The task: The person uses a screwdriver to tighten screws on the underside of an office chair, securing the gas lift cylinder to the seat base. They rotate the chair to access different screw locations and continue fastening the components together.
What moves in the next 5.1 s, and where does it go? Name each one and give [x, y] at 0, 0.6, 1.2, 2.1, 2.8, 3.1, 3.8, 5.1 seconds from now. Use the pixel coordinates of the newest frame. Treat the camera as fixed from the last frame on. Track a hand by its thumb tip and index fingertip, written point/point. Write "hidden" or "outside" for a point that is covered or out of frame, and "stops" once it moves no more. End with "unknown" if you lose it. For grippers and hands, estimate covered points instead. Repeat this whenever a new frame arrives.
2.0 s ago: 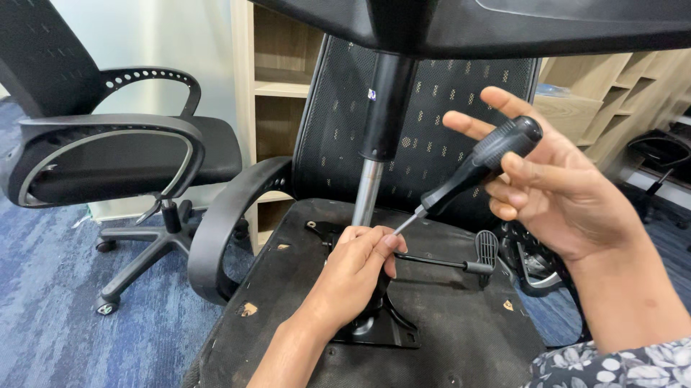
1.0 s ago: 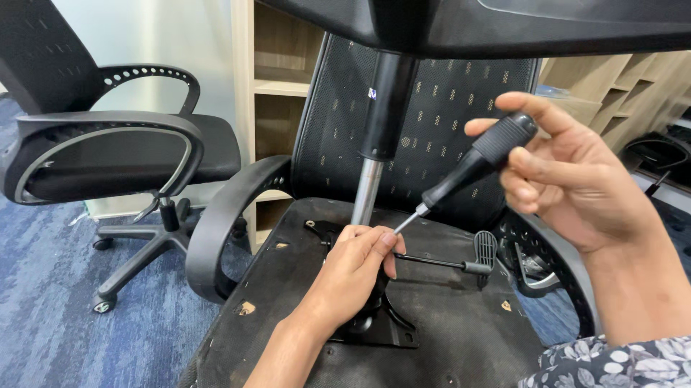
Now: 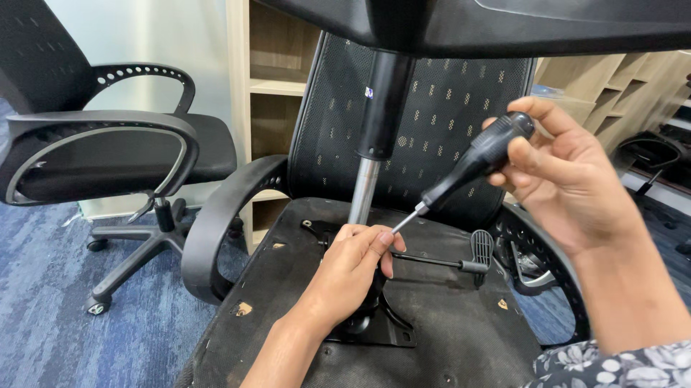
right hand: [518, 143]/[513, 106] [487, 137]/[488, 122] [497, 158]/[483, 129] [506, 145]/[507, 128] [531, 172]/[506, 113] [505, 153]/[501, 133] [542, 174]/[524, 123] [526, 183]/[507, 128]

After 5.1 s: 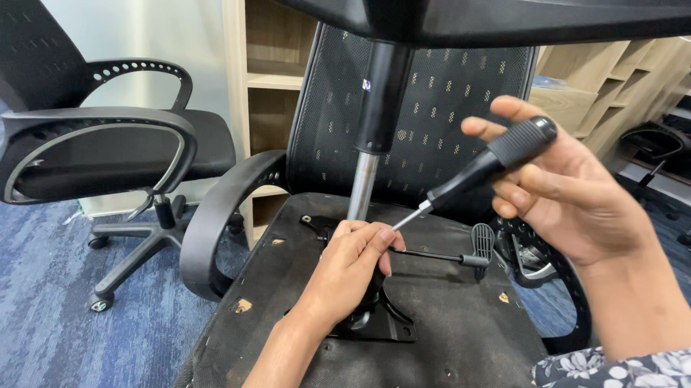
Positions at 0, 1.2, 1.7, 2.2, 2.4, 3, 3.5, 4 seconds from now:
right hand: [530, 175]/[509, 119] [522, 149]/[518, 126] [517, 145]/[515, 127] [507, 148]/[500, 130] [532, 167]/[514, 115] [507, 152]/[486, 112] [491, 143]/[495, 133] [486, 136]/[473, 120]

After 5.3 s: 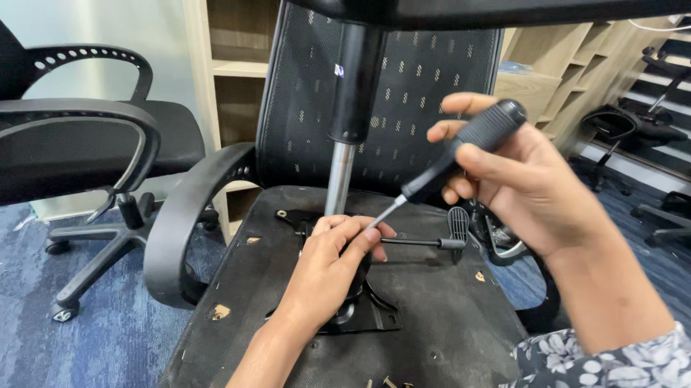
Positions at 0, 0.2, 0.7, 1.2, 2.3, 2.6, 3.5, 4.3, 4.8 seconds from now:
black-handled screwdriver: [447, 162] [437, 155] [455, 164] [455, 168] [441, 152] [430, 150] [407, 139] [392, 132] [395, 131]
left hand: [377, 229]/[390, 233] [375, 229]/[391, 235] [378, 229]/[390, 230] [379, 228]/[385, 230] [382, 227]/[393, 228] [380, 261]/[364, 210] [378, 242]/[368, 217] [369, 232]/[378, 220] [364, 227]/[374, 211]
right hand: [463, 151]/[448, 106] [475, 149]/[464, 101] [485, 148]/[483, 115] [467, 136]/[485, 125] [474, 127]/[480, 88] [463, 126]/[457, 76] [414, 126]/[402, 115] [406, 149]/[387, 103] [393, 155]/[385, 135]

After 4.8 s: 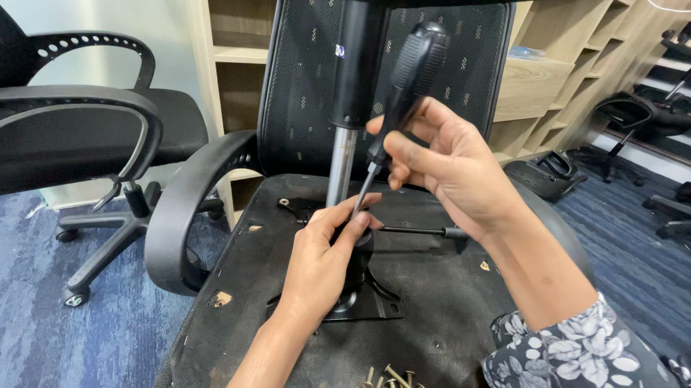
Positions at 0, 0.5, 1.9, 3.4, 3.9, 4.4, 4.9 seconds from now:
black-handled screwdriver: [395, 116] [409, 123] [393, 120] [426, 136] [416, 128] [400, 129] [397, 132]
right hand: [392, 141]/[385, 121] [391, 154]/[381, 123] [373, 152]/[362, 141] [400, 169]/[396, 148] [410, 161]/[397, 133] [392, 163]/[382, 132] [377, 167]/[376, 135]

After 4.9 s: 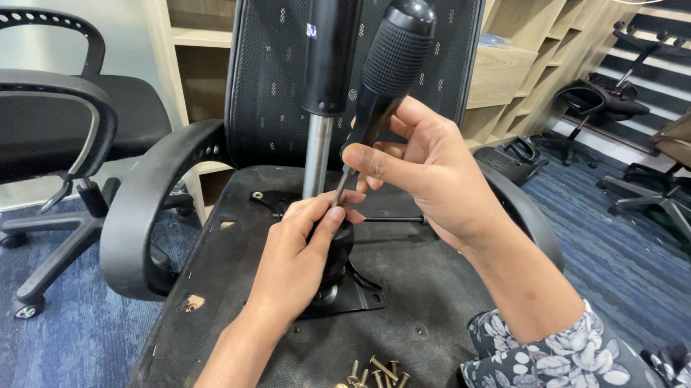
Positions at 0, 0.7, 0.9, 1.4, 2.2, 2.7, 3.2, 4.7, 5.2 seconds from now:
black-handled screwdriver: [369, 116] [393, 113] [384, 107] [379, 102] [404, 109] [368, 105] [369, 104] [363, 97] [355, 95]
left hand: [341, 208]/[356, 196] [340, 208]/[354, 195] [340, 210]/[352, 196] [336, 205]/[350, 193] [353, 206]/[364, 186] [352, 212]/[361, 184] [348, 213]/[356, 184] [346, 213]/[340, 200] [343, 213]/[340, 205]
right hand: [350, 154]/[347, 120] [365, 142]/[364, 116] [363, 148]/[362, 115] [368, 141]/[359, 107] [359, 144]/[364, 123] [353, 154]/[353, 129] [354, 148]/[352, 128] [352, 143]/[347, 117] [361, 133]/[342, 102]

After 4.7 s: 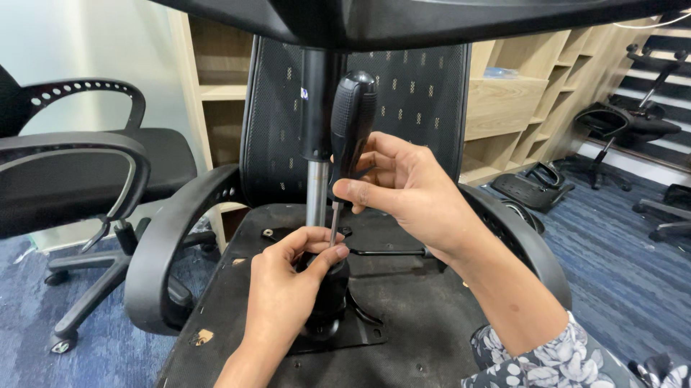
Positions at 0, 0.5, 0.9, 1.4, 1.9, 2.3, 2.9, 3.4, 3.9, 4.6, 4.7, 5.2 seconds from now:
black-handled screwdriver: [345, 152] [340, 150] [354, 154] [355, 163] [358, 162] [353, 157] [357, 155] [357, 153] [343, 147] [358, 152] [359, 153] [348, 148]
left hand: [342, 250]/[337, 238] [339, 250]/[337, 243] [343, 250]/[341, 231] [338, 247]/[343, 230] [338, 246]/[344, 228] [342, 249]/[349, 240] [337, 248]/[346, 235] [342, 247]/[342, 221] [336, 246]/[345, 235] [341, 250]/[346, 232] [338, 244]/[345, 231] [341, 251]/[344, 224]
right hand: [337, 191]/[334, 168] [345, 182]/[330, 156] [336, 187]/[333, 161] [336, 198]/[332, 180] [335, 198]/[336, 175] [345, 196]/[330, 172] [338, 192]/[335, 170] [344, 193]/[335, 168] [353, 184]/[336, 164] [336, 194]/[330, 176] [332, 194]/[338, 177] [347, 183]/[327, 161]

